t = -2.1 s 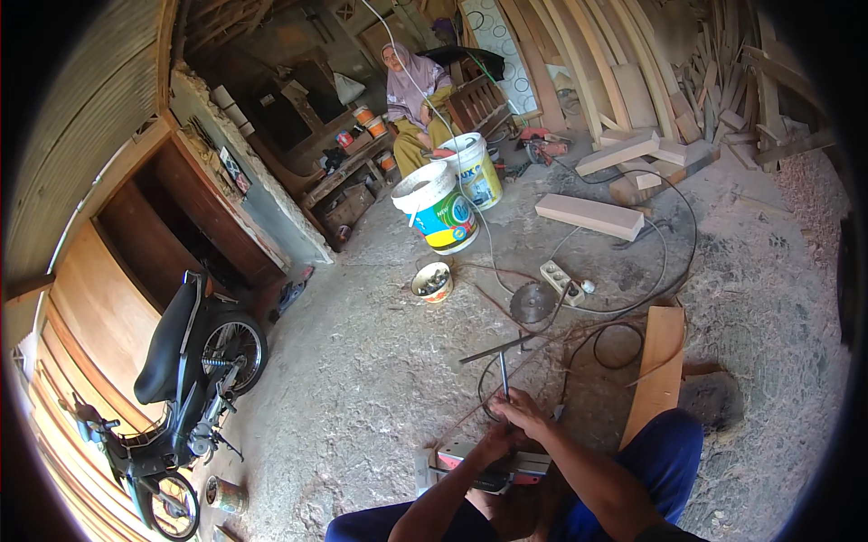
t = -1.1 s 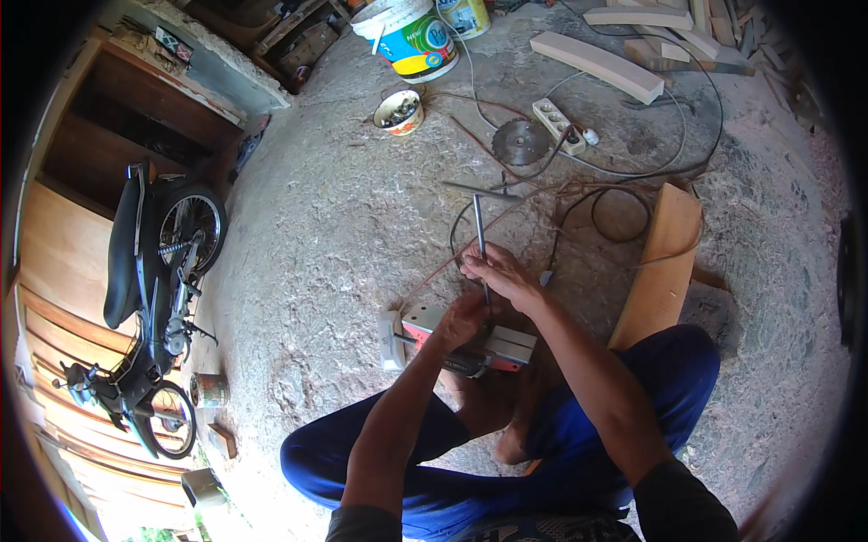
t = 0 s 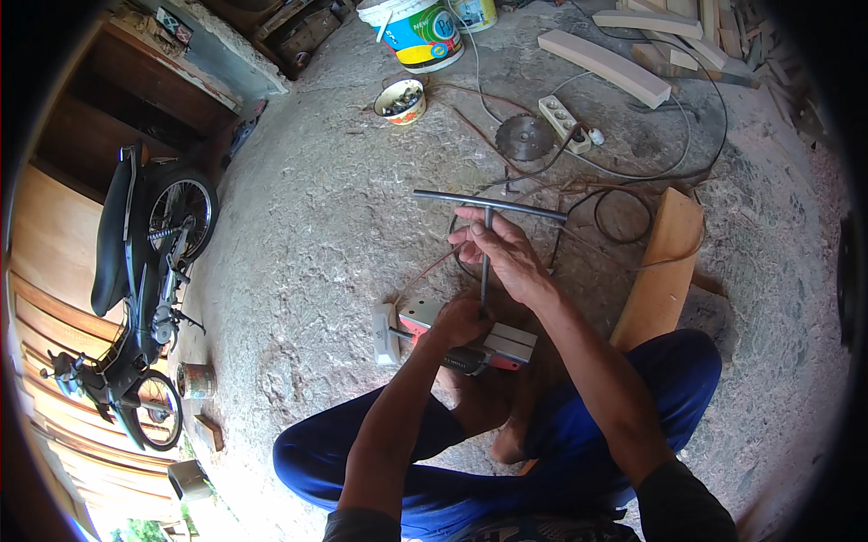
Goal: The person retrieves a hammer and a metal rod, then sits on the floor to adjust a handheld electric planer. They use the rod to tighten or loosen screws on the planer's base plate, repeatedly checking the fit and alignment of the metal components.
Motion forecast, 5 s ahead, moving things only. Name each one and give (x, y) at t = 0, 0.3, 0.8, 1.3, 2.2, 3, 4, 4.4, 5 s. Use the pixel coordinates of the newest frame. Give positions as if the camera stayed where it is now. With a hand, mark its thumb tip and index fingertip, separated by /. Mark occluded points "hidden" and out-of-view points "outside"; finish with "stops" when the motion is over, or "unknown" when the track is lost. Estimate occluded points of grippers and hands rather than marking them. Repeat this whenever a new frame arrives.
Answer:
metal T-handle socket wrench: (487, 247) (493, 246) (506, 236) (507, 241) (501, 246) (499, 246) (499, 237) (525, 237) (494, 227)
left hand: (491, 320)/(488, 313) (494, 325)/(489, 320) (495, 322)/(493, 313) (491, 323)/(490, 316) (505, 293)/(508, 288) (504, 296)/(504, 303) (507, 295)/(514, 292) (486, 200)/(491, 189) (450, 172)/(450, 191)
right hand: (476, 223)/(459, 214) (481, 218)/(466, 211) (491, 208)/(476, 199) (492, 211)/(476, 203) (495, 188)/(491, 168) (489, 207)/(479, 183) (489, 195)/(507, 209) (524, 203)/(544, 206) (493, 199)/(511, 194)

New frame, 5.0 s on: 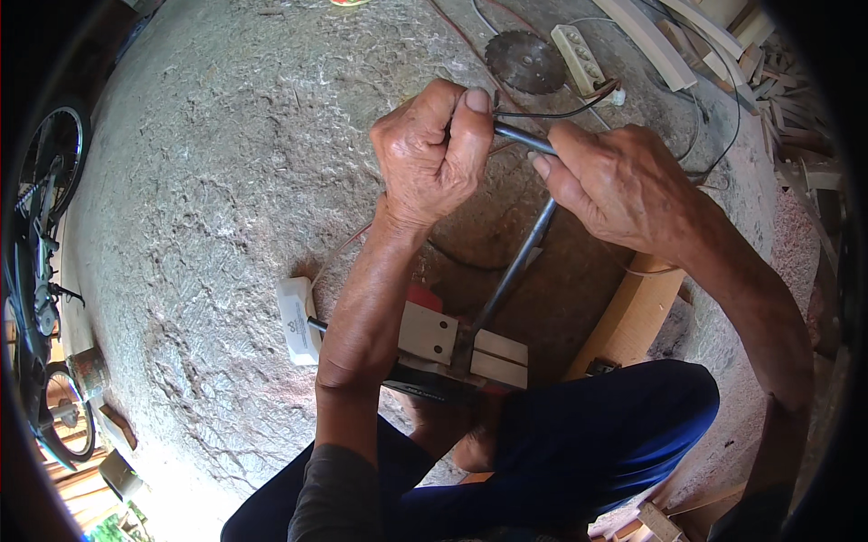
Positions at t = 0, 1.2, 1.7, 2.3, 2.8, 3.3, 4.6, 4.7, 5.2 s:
metal T-handle socket wrench: (544, 220) (520, 214) (527, 226) (519, 227) (526, 230) (525, 213) (527, 246) (545, 248) (559, 251)
left hand: (481, 92)/(466, 126) (493, 280)/(487, 273) (483, 299)/(480, 285) (503, 326)/(491, 309) (488, 325)/(482, 304) (469, 324)/(464, 304) (439, 329)/(448, 311) (451, 318)/(455, 301) (492, 328)/(489, 326)
right hand: (545, 166)/(576, 166) (526, 232)/(538, 187) (511, 224)/(528, 197) (506, 244)/(504, 200) (528, 230)/(519, 194) (541, 224)/(522, 201) (638, 220)/(595, 170) (662, 224)/(626, 163) (634, 213)/(656, 167)

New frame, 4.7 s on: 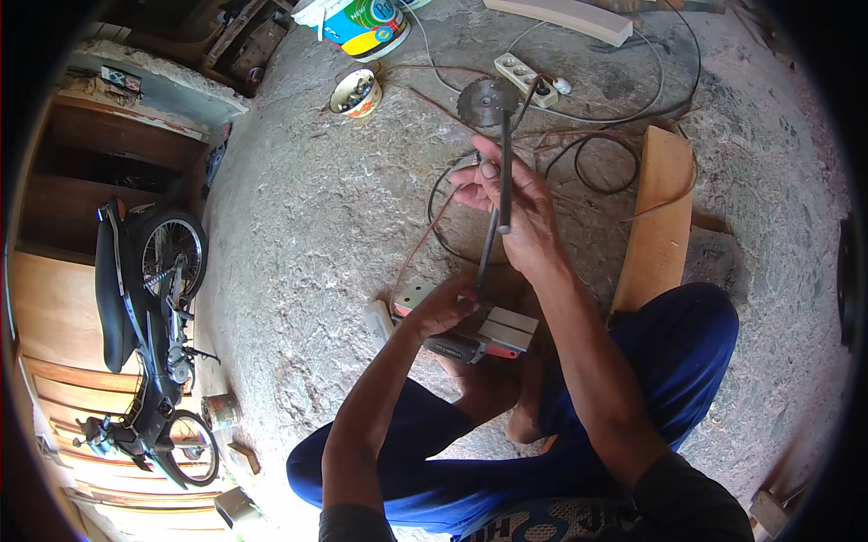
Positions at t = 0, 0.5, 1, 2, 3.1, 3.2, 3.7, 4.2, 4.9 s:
metal T-handle socket wrench: (494, 224) (476, 218) (514, 225) (502, 211) (414, 251) (445, 218) (482, 214) (498, 212) (484, 199)
left hand: (478, 304)/(482, 292) (493, 296)/(496, 298) (498, 312)/(495, 310) (422, 185)/(442, 167) (421, 192)/(412, 182) (388, 219)/(405, 194) (483, 283)/(494, 278) (504, 295)/(508, 287) (499, 276)/(497, 265)
right hand: (483, 167)/(471, 148) (447, 174)/(430, 149) (479, 191)/(504, 184) (479, 185)/(496, 177) (427, 198)/(455, 184) (428, 201)/(448, 189) (458, 222)/(464, 198) (462, 236)/(474, 211) (467, 235)/(466, 208)

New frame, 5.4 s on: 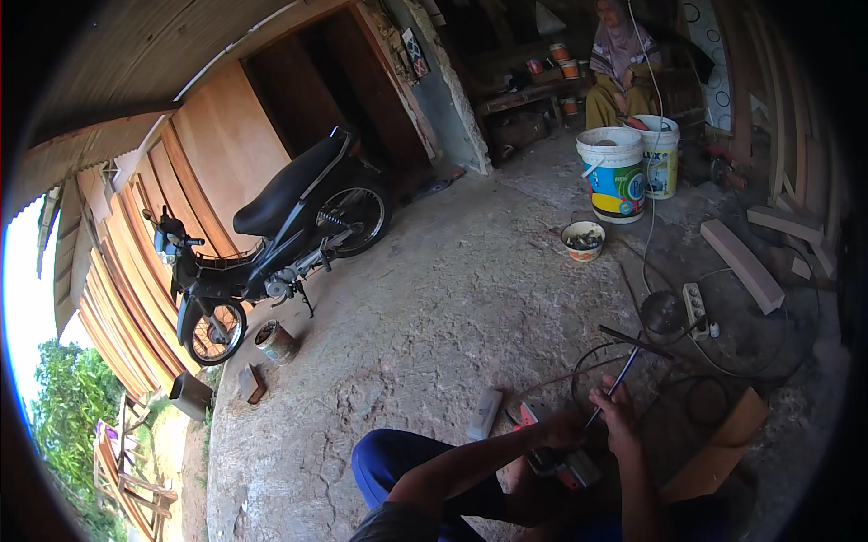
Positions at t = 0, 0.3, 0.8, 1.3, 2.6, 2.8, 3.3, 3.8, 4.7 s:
metal T-handle socket wrench: (621, 375) (620, 371) (620, 377) (624, 378) (659, 379) (674, 377) (673, 378) (675, 379) (654, 382)
left hand: (583, 443)/(588, 432) (585, 443)/(592, 435) (579, 446)/(580, 438) (580, 450)/(578, 440) (573, 436)/(579, 434) (567, 445)/(572, 446) (573, 444)/(573, 443) (576, 442)/(576, 436) (579, 430)/(585, 416)
right hand: (596, 395)/(605, 379) (594, 389)/(602, 378) (601, 386)/(606, 375) (608, 382)/(610, 372) (680, 354)/(668, 346) (686, 354)/(674, 344) (683, 354)/(670, 347) (686, 357)/(674, 349) (658, 367)/(665, 344)

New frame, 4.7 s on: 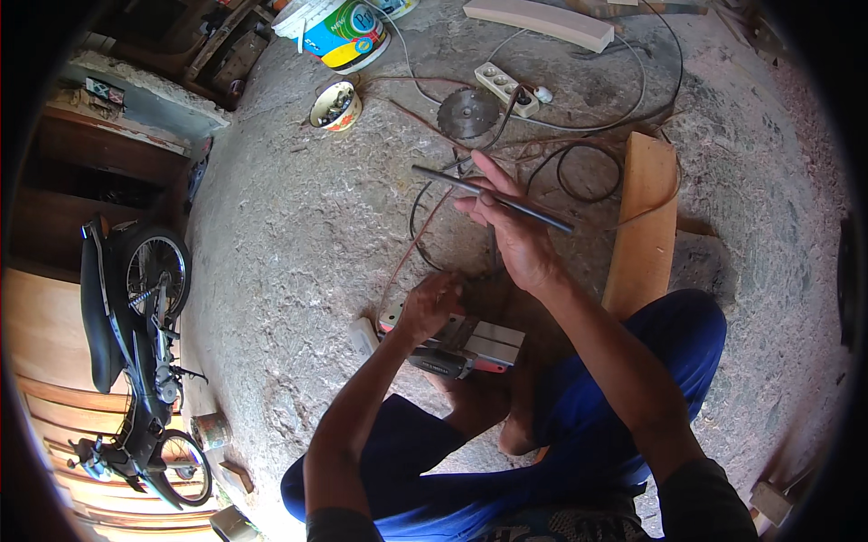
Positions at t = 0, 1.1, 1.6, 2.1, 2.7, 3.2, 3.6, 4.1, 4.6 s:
metal T-handle socket wrench: (491, 217) (511, 223) (513, 223) (497, 233) (503, 229) (507, 230) (512, 228) (521, 217) (482, 218)
left hand: (461, 301)/(456, 281) (462, 366)/(466, 331) (465, 364)/(476, 338) (462, 364)/(470, 346) (468, 365)/(470, 350) (467, 364)/(471, 350) (469, 370)/(473, 356) (471, 281)/(470, 250) (408, 161)/(435, 147)
right hand: (479, 199)/(473, 159) (505, 212)/(519, 207) (528, 194)/(557, 205) (514, 193)/(537, 204) (503, 172)/(532, 191) (497, 175)/(530, 194) (504, 171)/(528, 195) (505, 172)/(532, 167) (482, 167)/(496, 157)

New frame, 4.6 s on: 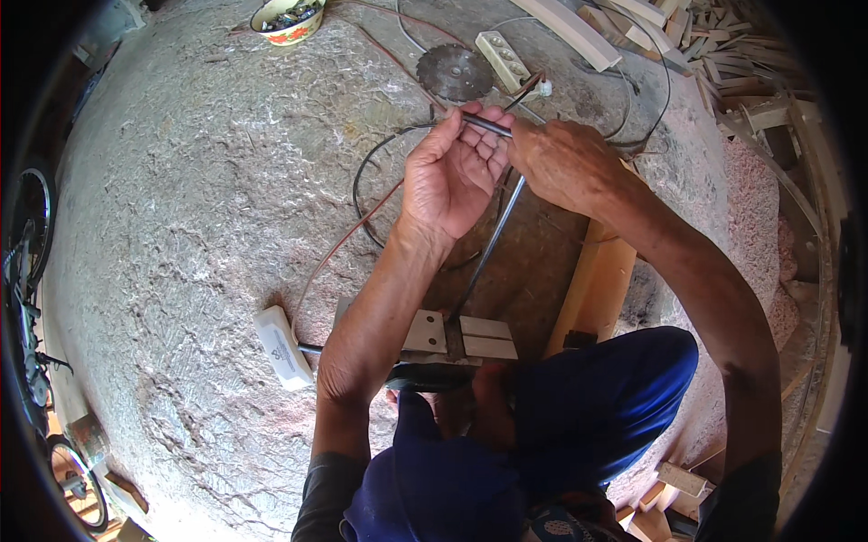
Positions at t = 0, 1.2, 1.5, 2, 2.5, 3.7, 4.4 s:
metal T-handle socket wrench: (509, 210) (466, 201) (469, 206) (467, 195) (458, 190) (470, 190) (472, 211)
left hand: (443, 107)/(480, 103) (448, 263)/(444, 255) (456, 290)/(451, 284) (449, 289)/(448, 279) (448, 284)/(438, 276) (444, 306)/(444, 288) (448, 298)/(452, 284)
right hand: (517, 149)/(532, 143) (453, 231)/(466, 194) (447, 235)/(455, 204) (446, 233)/(452, 208) (442, 225)/(440, 204) (505, 176)/(495, 114) (501, 159)/(499, 86)

